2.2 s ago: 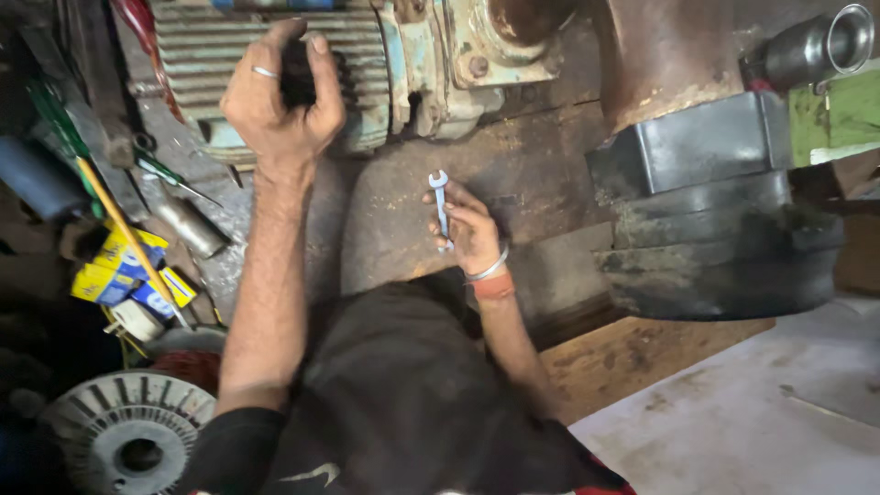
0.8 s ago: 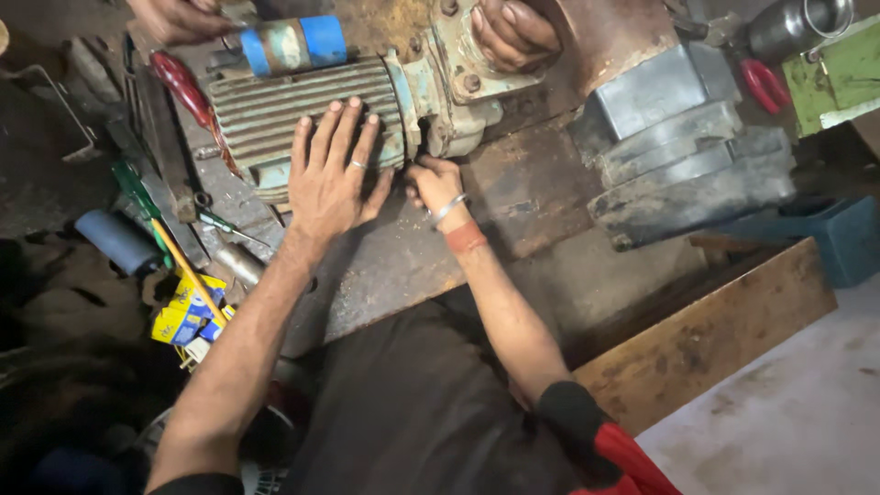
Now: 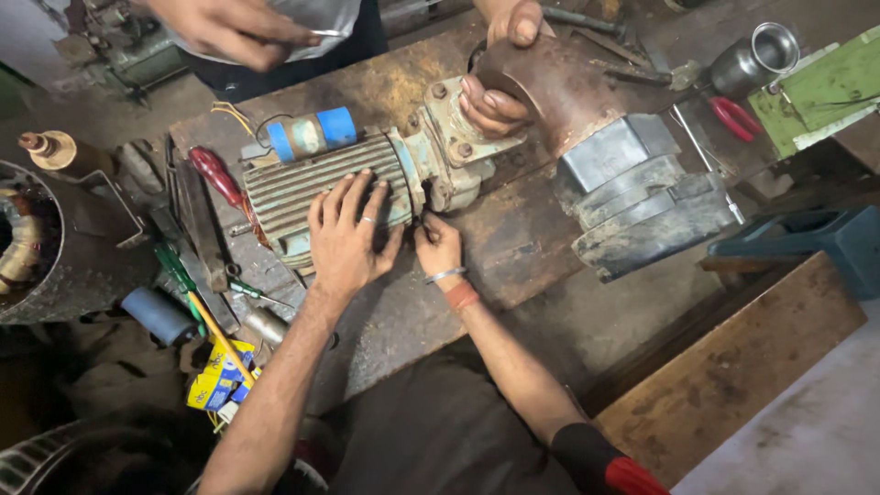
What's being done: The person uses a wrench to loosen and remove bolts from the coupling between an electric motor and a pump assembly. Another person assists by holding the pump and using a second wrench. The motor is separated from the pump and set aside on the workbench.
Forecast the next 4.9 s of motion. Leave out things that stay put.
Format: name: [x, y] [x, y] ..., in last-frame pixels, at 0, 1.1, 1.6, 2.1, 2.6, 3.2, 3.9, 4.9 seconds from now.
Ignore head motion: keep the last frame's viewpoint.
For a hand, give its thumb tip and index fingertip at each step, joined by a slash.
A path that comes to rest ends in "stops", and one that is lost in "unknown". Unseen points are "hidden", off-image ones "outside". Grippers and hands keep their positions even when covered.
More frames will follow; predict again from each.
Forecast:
right hand: [418, 226]/[416, 216] [419, 230]/[422, 214] [415, 230]/[417, 214] [424, 224]/[425, 225] [436, 241]/[428, 222] [418, 241]/[417, 224] [413, 230]/[415, 212] [440, 225]/[445, 234]

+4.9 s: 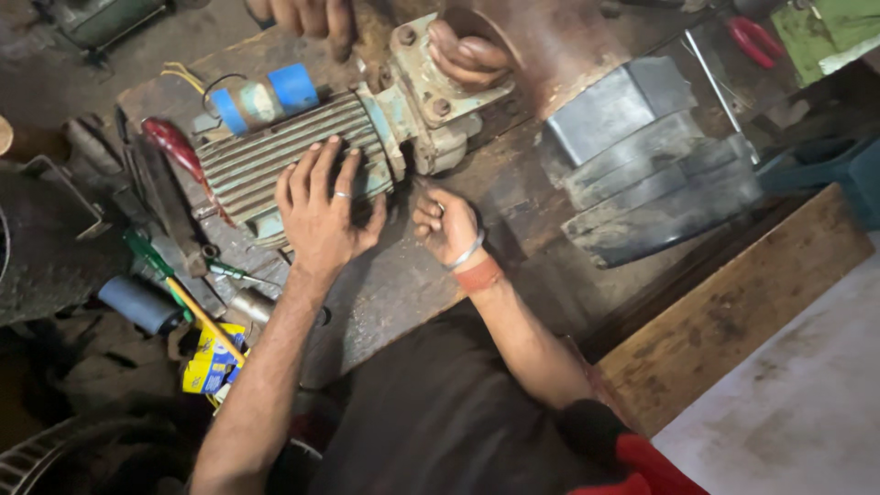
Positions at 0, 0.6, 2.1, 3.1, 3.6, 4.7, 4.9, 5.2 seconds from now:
small silver open-ended wrench: [429, 197] [409, 201] [411, 192] [408, 201] [413, 207] [420, 193] [427, 198] [414, 194]
right hand: [428, 188]/[435, 198] [409, 210]/[409, 196] [409, 194]/[411, 193] [408, 217]/[409, 181] [409, 205]/[406, 191] [415, 172]/[415, 182] [420, 179]/[423, 193] [418, 201]/[414, 183]

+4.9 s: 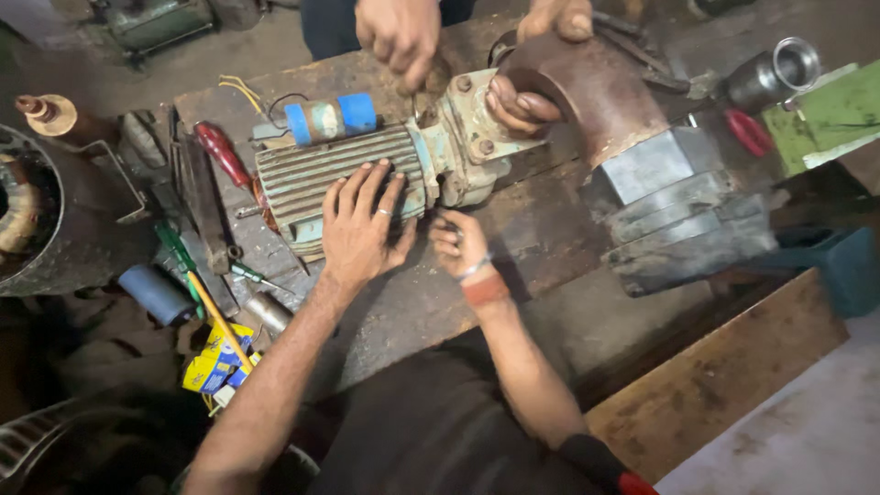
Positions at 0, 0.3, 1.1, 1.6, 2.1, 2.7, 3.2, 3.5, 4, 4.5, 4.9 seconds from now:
right hand: [442, 207]/[443, 220] [437, 227]/[434, 211] [425, 222]/[427, 206] [430, 223]/[433, 201] [430, 238]/[432, 213] [433, 218]/[431, 212] [431, 216]/[433, 224] [450, 230]/[443, 215] [432, 241]/[434, 214] [427, 237]/[428, 218] [427, 222]/[428, 219]

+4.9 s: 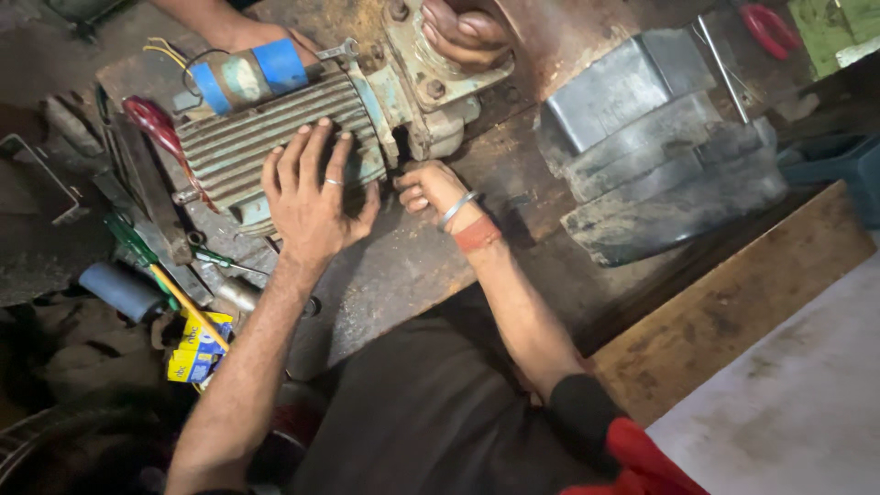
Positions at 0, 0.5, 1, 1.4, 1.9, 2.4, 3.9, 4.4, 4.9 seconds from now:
small silver open-ended wrench: [400, 183] [405, 180] [402, 184] [409, 173] [440, 192] [417, 184] [421, 187] [420, 190] [412, 191]
left hand: [371, 183]/[344, 135] [372, 183]/[345, 135] [371, 185]/[345, 136] [371, 182]/[344, 134] [371, 189]/[352, 154] [384, 190]/[398, 186] [347, 176]/[378, 153] [351, 182]/[391, 154] [351, 183]/[388, 158]
right hand: [397, 178]/[398, 175] [402, 184]/[401, 163] [397, 190]/[393, 175] [405, 169]/[403, 155] [429, 186]/[424, 181] [425, 202]/[420, 190] [409, 176]/[412, 166] [426, 200]/[431, 195] [420, 211]/[420, 201]

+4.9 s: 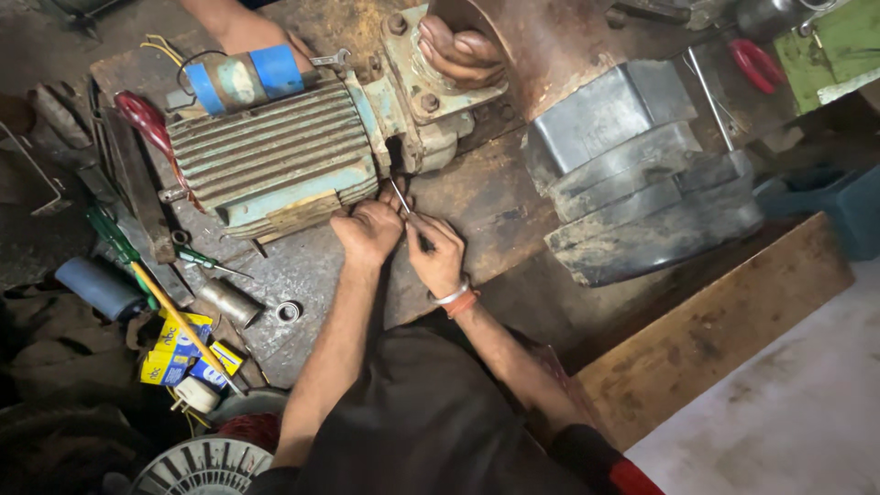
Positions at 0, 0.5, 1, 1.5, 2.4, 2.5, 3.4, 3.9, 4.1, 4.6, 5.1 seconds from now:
small silver open-ended wrench: [404, 203] [410, 208] [414, 194] [408, 202] [407, 207] [408, 207] [414, 218] [430, 193] [410, 208] [413, 214] [416, 194]
right hand: [412, 224]/[412, 214] [415, 224]/[417, 210] [404, 182]/[408, 166] [413, 219]/[415, 213] [408, 219]/[412, 210] [412, 227]/[417, 216] [412, 221]/[419, 228] [434, 192]/[436, 193] [415, 225]/[418, 211] [412, 218]/[410, 201] [411, 188]/[414, 173]

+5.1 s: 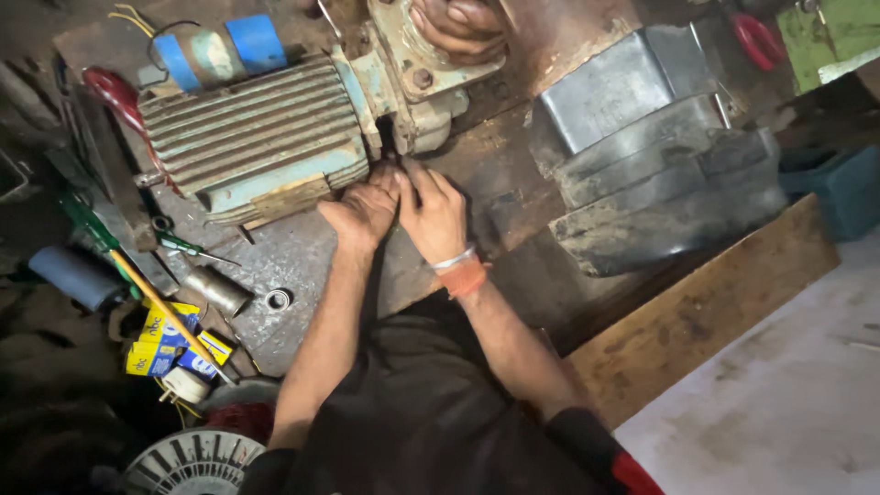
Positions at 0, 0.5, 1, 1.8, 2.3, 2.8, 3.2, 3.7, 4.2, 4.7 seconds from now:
small silver open-ended wrench: [406, 180] [400, 200] [395, 197] [391, 199] [394, 183] [396, 196] [390, 185] [377, 173] [388, 176] [389, 174]
left hand: [320, 175]/[366, 151] [322, 173]/[371, 148] [318, 174]/[361, 149] [313, 177]/[365, 151] [316, 185]/[358, 157] [329, 173]/[372, 149] [329, 176]/[363, 151] [367, 205]/[381, 204] [294, 183]/[295, 164] [264, 160]/[252, 140]
right hand: [400, 173]/[403, 157] [399, 208]/[402, 196] [397, 213]/[395, 193] [394, 219]/[390, 196] [385, 173]/[390, 181] [398, 203]/[393, 180] [385, 181]/[385, 165] [377, 178]/[379, 176] [387, 179]/[386, 160] [379, 174]/[378, 163]

